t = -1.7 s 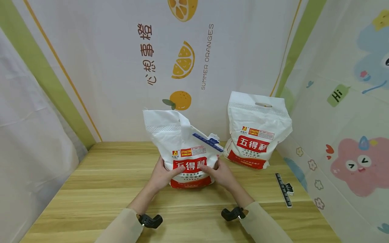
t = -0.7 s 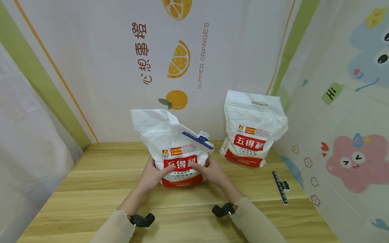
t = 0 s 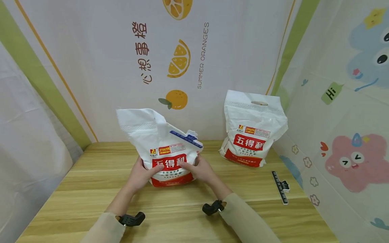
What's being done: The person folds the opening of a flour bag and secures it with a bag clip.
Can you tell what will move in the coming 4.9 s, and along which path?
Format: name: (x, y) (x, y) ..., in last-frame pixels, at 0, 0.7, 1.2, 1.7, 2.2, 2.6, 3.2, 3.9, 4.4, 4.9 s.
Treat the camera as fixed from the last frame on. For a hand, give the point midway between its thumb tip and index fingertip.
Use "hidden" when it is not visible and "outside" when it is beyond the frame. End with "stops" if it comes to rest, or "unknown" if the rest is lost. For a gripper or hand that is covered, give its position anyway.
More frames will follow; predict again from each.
white flour bag with blue clip: (162, 148) (151, 146) (144, 144) (139, 141) (133, 138) (131, 136) (128, 133) stops
left hand: (156, 158) (146, 156) (140, 154) (133, 151) (128, 147) (126, 145) (124, 143) (123, 143) (122, 145) (119, 158)
right hand: (179, 158) (169, 157) (165, 152) (159, 148) (157, 144) (154, 142) (151, 140) (151, 139) (162, 144) (175, 153)

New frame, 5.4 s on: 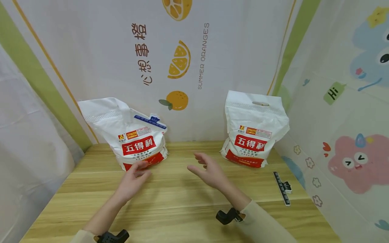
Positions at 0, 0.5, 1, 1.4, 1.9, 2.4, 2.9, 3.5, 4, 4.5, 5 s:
white flour bag with handle slot: (253, 130) (253, 130) (253, 130) (253, 130) (254, 129) (253, 129) (252, 131) (250, 133) (245, 134) (241, 136) (236, 138)
left hand: (147, 168) (179, 164) (206, 151) (224, 142) (234, 135) (237, 136) (236, 139) (234, 140) (230, 142) (226, 143) (220, 147)
right hand: (187, 160) (210, 159) (247, 147) (270, 144) (261, 139) (258, 140) (258, 142) (256, 144) (253, 145) (249, 148) (245, 150)

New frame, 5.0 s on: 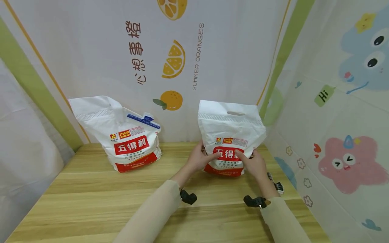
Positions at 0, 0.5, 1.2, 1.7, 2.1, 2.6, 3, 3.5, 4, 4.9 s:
white flour bag with handle slot: (230, 139) (222, 141) (209, 145) (197, 148) (189, 150) (183, 151) stops
left hand: (214, 147) (208, 152) (194, 157) (183, 159) (175, 162) (169, 164) (166, 165) (164, 167) (136, 145) (193, 113)
right hand: (238, 150) (231, 152) (219, 156) (207, 158) (200, 160) (195, 161) (192, 162) (193, 163) (211, 152) (208, 143)

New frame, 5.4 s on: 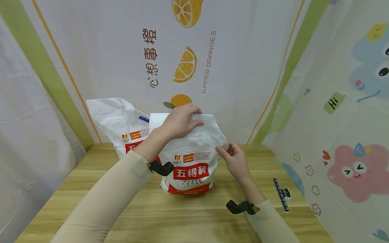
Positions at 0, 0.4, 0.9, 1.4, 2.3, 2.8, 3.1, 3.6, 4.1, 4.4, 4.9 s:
left hand: (200, 120) (199, 120) (203, 123) (204, 126) (201, 126) (202, 133) (198, 132) (195, 131) (194, 131) (194, 130) (197, 132)

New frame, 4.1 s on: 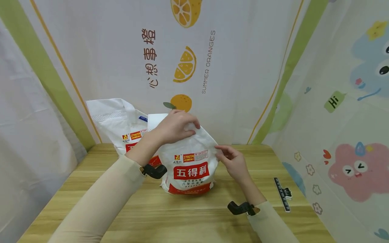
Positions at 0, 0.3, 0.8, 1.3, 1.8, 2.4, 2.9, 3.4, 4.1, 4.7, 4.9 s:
right hand: (213, 151) (212, 151) (213, 151) (213, 148) (214, 145) (212, 144) (212, 144) (213, 146) (215, 146) (210, 141) (209, 141)

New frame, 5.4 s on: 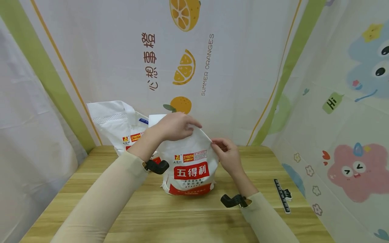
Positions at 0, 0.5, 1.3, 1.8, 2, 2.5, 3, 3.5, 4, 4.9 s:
black bag clip: (283, 195) (283, 195) (283, 195) (283, 195) (283, 195) (283, 195) (282, 195) (280, 198) (275, 184) (266, 150)
left hand: (194, 130) (196, 132) (193, 134) (190, 136) stops
right hand: (208, 143) (208, 144) (214, 154) (213, 158) (215, 158) (263, 169) (282, 186) (281, 197) (278, 181) (270, 150)

